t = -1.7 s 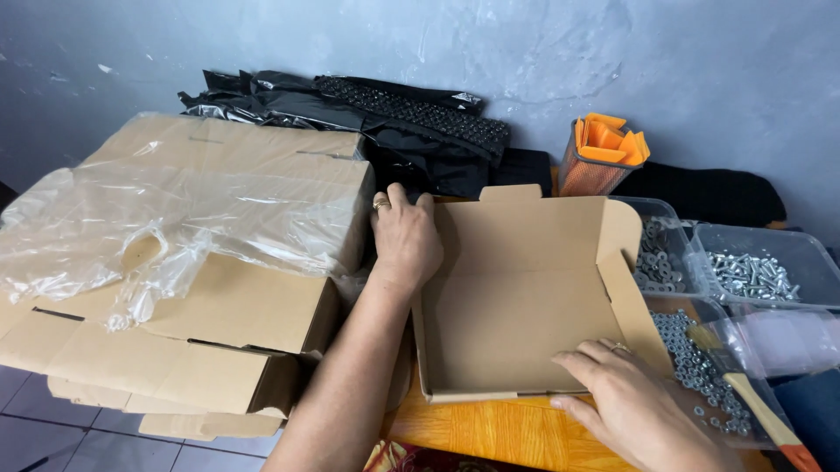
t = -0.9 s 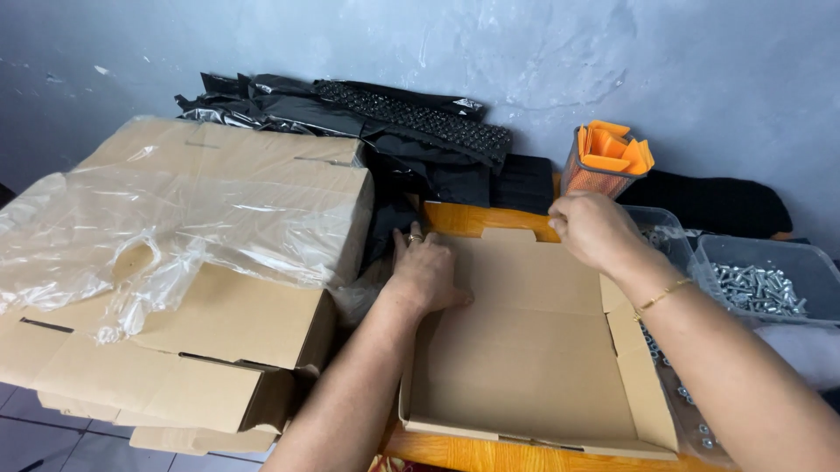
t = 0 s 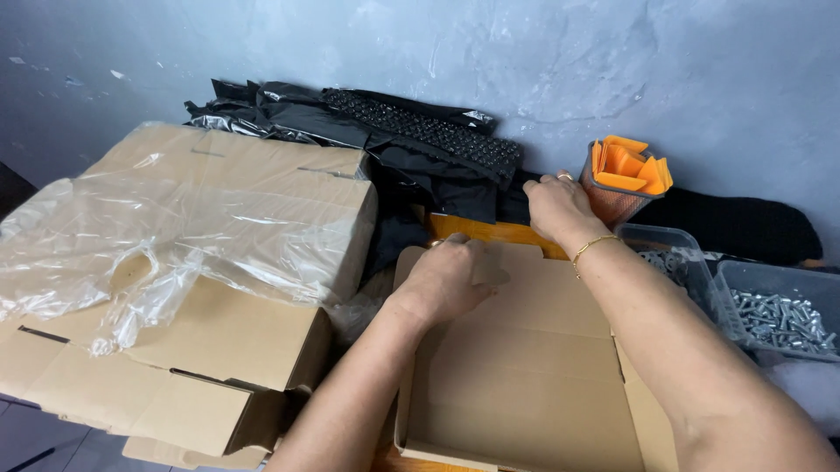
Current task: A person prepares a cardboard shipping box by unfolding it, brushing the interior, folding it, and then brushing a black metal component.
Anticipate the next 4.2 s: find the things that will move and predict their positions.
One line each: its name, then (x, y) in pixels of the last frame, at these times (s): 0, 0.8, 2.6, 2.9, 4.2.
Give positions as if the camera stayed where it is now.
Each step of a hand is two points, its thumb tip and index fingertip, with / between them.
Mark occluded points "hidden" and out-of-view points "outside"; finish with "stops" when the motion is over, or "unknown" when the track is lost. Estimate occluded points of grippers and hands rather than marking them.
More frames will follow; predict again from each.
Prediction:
open brown cardboard mailer box: (522, 351) (524, 352) (525, 340) (527, 264) (531, 259)
black slotted metal plate: (518, 197) (523, 196) hidden (701, 344) (539, 328)
left hand: (493, 295)/(480, 255) (484, 235)/(488, 188) (500, 235)/(500, 230) (472, 185)/(493, 159) (494, 243)/(497, 240)
right hand: (537, 207)/(531, 196) (537, 228)/(534, 203) unknown

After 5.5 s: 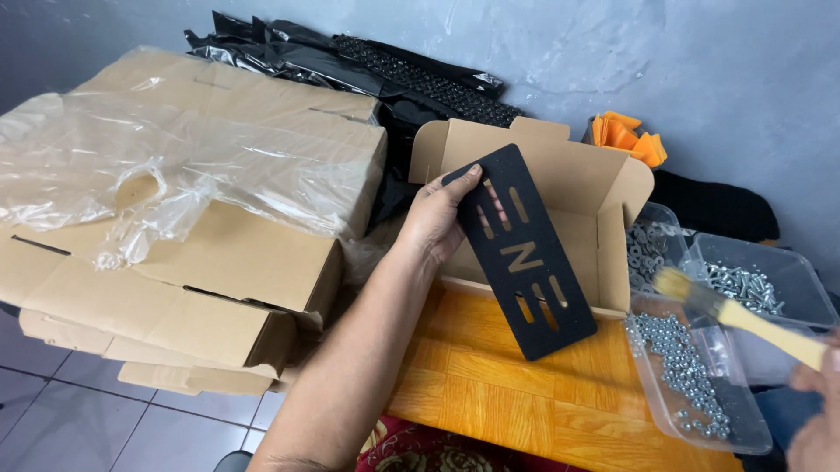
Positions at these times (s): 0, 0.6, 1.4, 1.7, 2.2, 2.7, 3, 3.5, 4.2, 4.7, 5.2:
black slotted metal plate: (521, 253) (515, 253) (514, 252) (514, 253) (518, 269) (514, 257) (511, 261) (512, 265) (511, 276) stops
paintbrush with orange-tipped handle: (759, 328) (520, 263) (606, 356) (525, 210) (515, 247) (525, 264) (545, 326) (630, 329) (553, 218) (570, 230) (580, 303)
left hand: (483, 170)/(488, 180) (470, 160)/(470, 171) (473, 154)/(484, 181) (462, 149)/(481, 175) (451, 155)/(480, 177) (455, 147)/(485, 163) (464, 151)/(488, 168) (466, 154)/(482, 173) (491, 180)/(489, 186) stops
right hand: (833, 352)/(821, 341) (551, 315)/(526, 286) (618, 372)/(603, 363) (540, 230)/(536, 224) (522, 241)/(524, 238) (531, 259)/(540, 254) (543, 330)/(544, 327) (657, 319)/(659, 318) (563, 248)/(561, 237) (584, 258)/(587, 236) (599, 325)/(591, 309)

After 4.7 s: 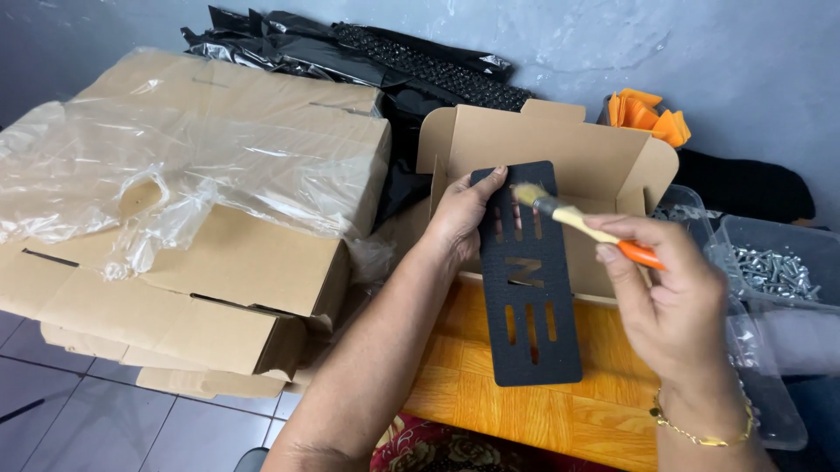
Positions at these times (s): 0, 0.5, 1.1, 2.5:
black slotted metal plate: (525, 273) (522, 272) (521, 255) (522, 261)
paintbrush with orange-tipped handle: (588, 227) (601, 305) (641, 371) (594, 373)
left hand: (506, 167)/(503, 181) (503, 167)/(499, 177) (490, 154)/(490, 164) (495, 158)/(496, 172)
right hand: (604, 251)/(606, 228) (622, 322)/(612, 306) (671, 380)/(669, 369) (632, 327)/(683, 302)

